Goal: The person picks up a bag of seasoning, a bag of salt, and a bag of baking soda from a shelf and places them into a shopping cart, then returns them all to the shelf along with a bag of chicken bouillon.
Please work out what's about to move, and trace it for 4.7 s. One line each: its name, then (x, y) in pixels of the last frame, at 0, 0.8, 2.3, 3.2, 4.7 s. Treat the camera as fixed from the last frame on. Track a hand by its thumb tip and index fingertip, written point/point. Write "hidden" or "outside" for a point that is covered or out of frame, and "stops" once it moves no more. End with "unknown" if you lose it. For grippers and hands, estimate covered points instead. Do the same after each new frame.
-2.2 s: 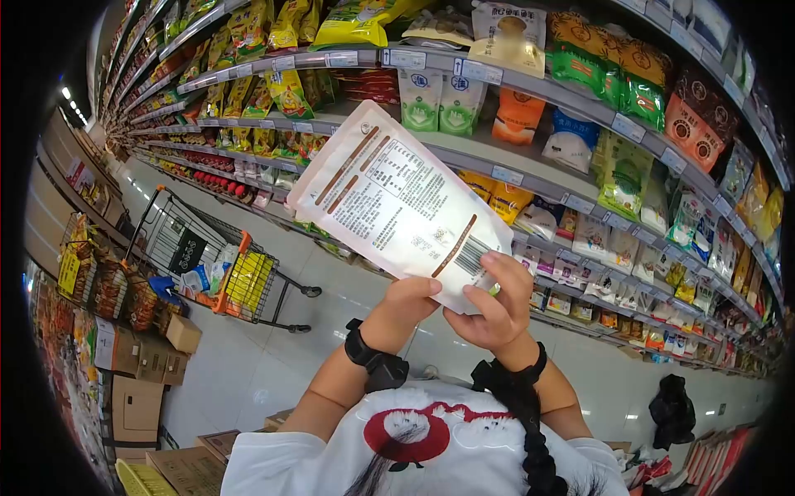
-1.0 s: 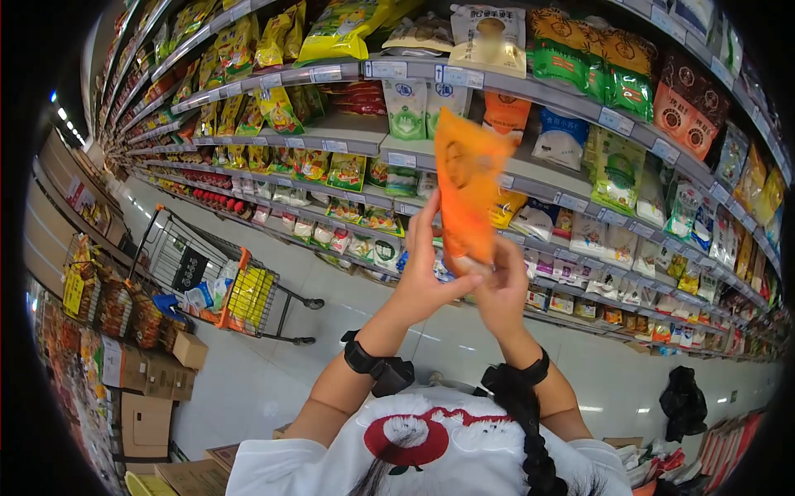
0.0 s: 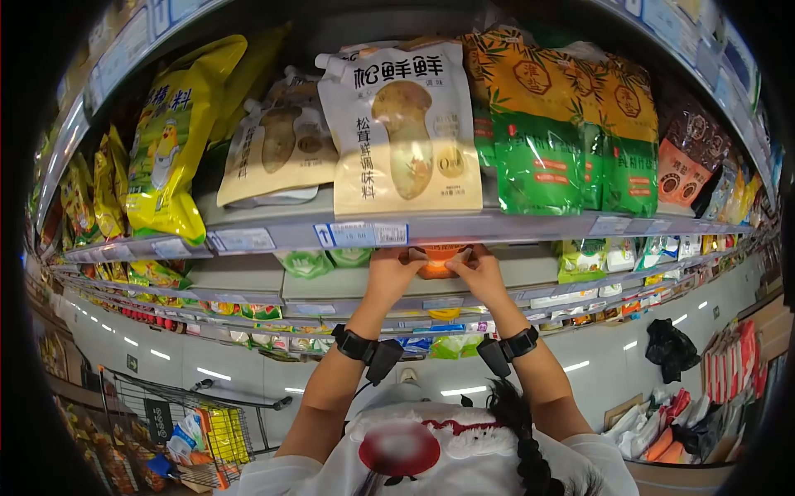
orange salt pouch: (437, 258) (438, 247) (425, 236) stops
large yellow chicken bouillon bag: (225, 433) (225, 433) (225, 433) (223, 433) (164, 425)
left hand: (421, 262)/(419, 243) (416, 266)/(403, 240) outside (200, 444)/(204, 446) (151, 446)/(160, 449)
right hand: (450, 264)/(455, 249) (464, 268)/(475, 249) (285, 487)/(288, 485) (204, 438)/(207, 434) (162, 433)/(162, 428)

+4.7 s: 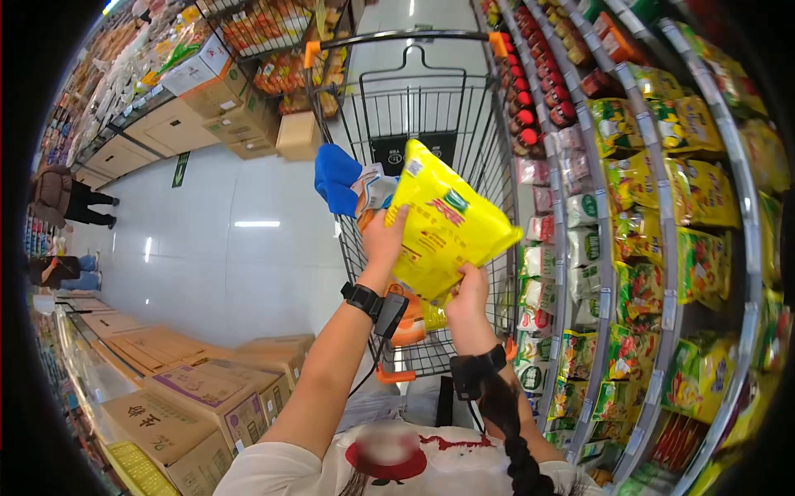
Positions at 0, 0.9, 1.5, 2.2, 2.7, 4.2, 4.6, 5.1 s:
large yellow chicken bouillon bag: (447, 223) (475, 474) outside outside outside outside outside outside
left hand: (404, 211)/(396, 217) outside outside outside outside outside outside outside
right hand: (459, 270)/(463, 258) outside outside outside outside outside outside outside

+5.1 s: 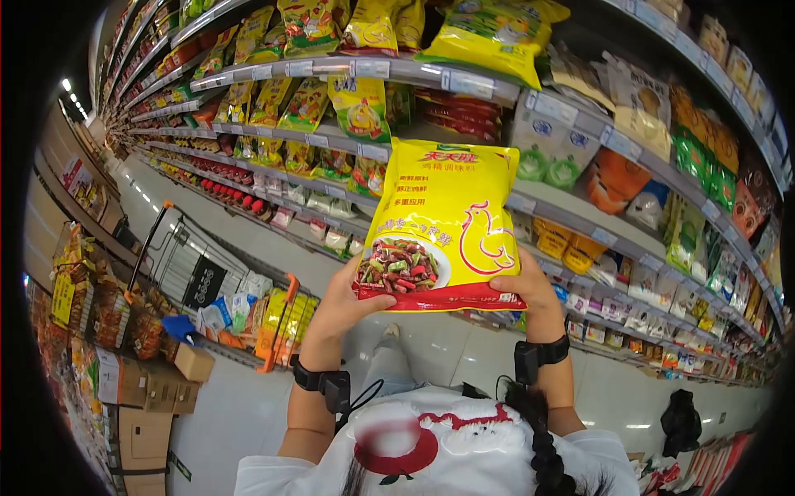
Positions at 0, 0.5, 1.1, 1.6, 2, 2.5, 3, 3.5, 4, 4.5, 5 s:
large yellow chicken bouillon bag: (441, 228) (434, 138) (441, 116) (445, 116) (444, 124) (448, 135) (452, 135) (453, 138) (455, 136) (456, 135) (448, 124)
left hand: (396, 300)/(387, 250) (385, 173)/(391, 147) (409, 111)/(412, 96) (415, 99)/(411, 87) (415, 110)/(413, 98) (434, 108)/(429, 96) (431, 105)/(424, 96) (422, 105)/(416, 102) (438, 125)/(433, 116) (453, 142)/(445, 111) (453, 139)/(445, 108)
right hand: (491, 284)/(485, 239) (449, 177)/(460, 156) (471, 112)/(478, 102) (486, 111)/(491, 105) (478, 117)/(484, 110) (470, 133)/(476, 124) (466, 126)/(472, 114) (492, 118)/(491, 115) (484, 114)/(489, 109) (457, 137)/(470, 118) (461, 141)/(467, 115)

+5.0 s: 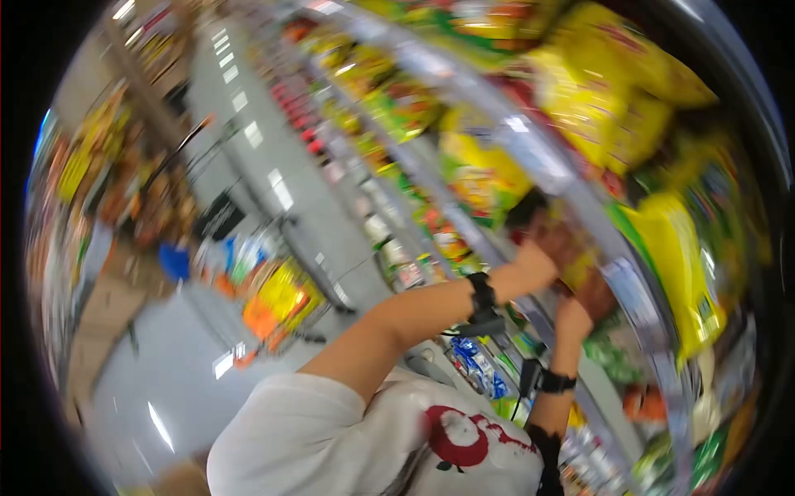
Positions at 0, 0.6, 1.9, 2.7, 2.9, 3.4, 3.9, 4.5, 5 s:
blue and white baking soda bag: hidden (188, 270) (191, 213) (208, 249) (183, 243) (125, 402) outside hidden hidden
left hand: (562, 281)/(580, 243) (374, 347)/(381, 338) (210, 251)/(203, 245) (228, 277)/(228, 274) (214, 283)/(212, 275) (113, 368)/(112, 356) outside outside outside
right hand: (567, 283)/(596, 263) (435, 292)/(442, 277) (236, 253)/(236, 258) (247, 283)/(247, 283) (228, 273)/(229, 266) (161, 384)/(151, 353) outside unknown

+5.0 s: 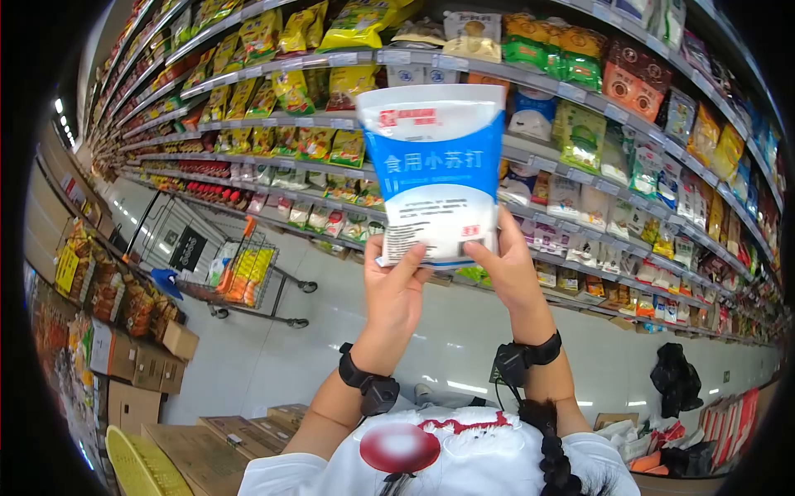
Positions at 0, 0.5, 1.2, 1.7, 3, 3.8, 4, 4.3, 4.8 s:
blue and white baking soda bag: (436, 176) (294, 175) (319, 185) (406, 214) (530, 160) (533, 123) (532, 124) (536, 125) (531, 118)
left hand: (419, 247)/(397, 236) (270, 231)/(274, 232) (297, 233)/(303, 223) (382, 269)/(391, 238) (504, 181)/(513, 187) (523, 126)/(518, 118) (530, 126)/(522, 113) (538, 139)/(536, 122) (535, 146)/(538, 131)
right hand: (476, 237)/(476, 199) (321, 218)/(334, 190) (350, 226)/(364, 198) (440, 281)/(455, 241) (543, 165)/(541, 160) (538, 133)/(552, 127) (542, 129)/(544, 122) (544, 133)/(545, 124) (542, 136)/(547, 126)

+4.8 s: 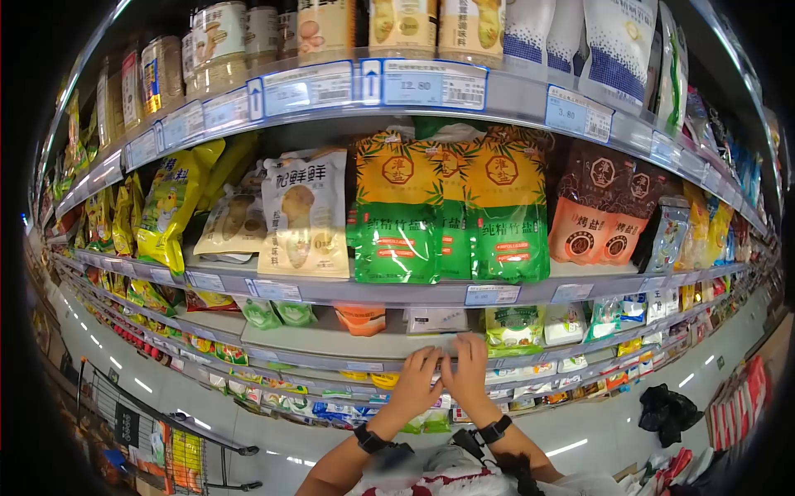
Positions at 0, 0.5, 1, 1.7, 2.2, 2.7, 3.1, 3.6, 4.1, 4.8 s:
left hand: (438, 378)/(440, 352) (347, 467)/(343, 464) outside outside unknown
right hand: (448, 358)/(455, 342) (417, 459)/(419, 457) (410, 486)/(414, 485) outside/(233, 495) unknown

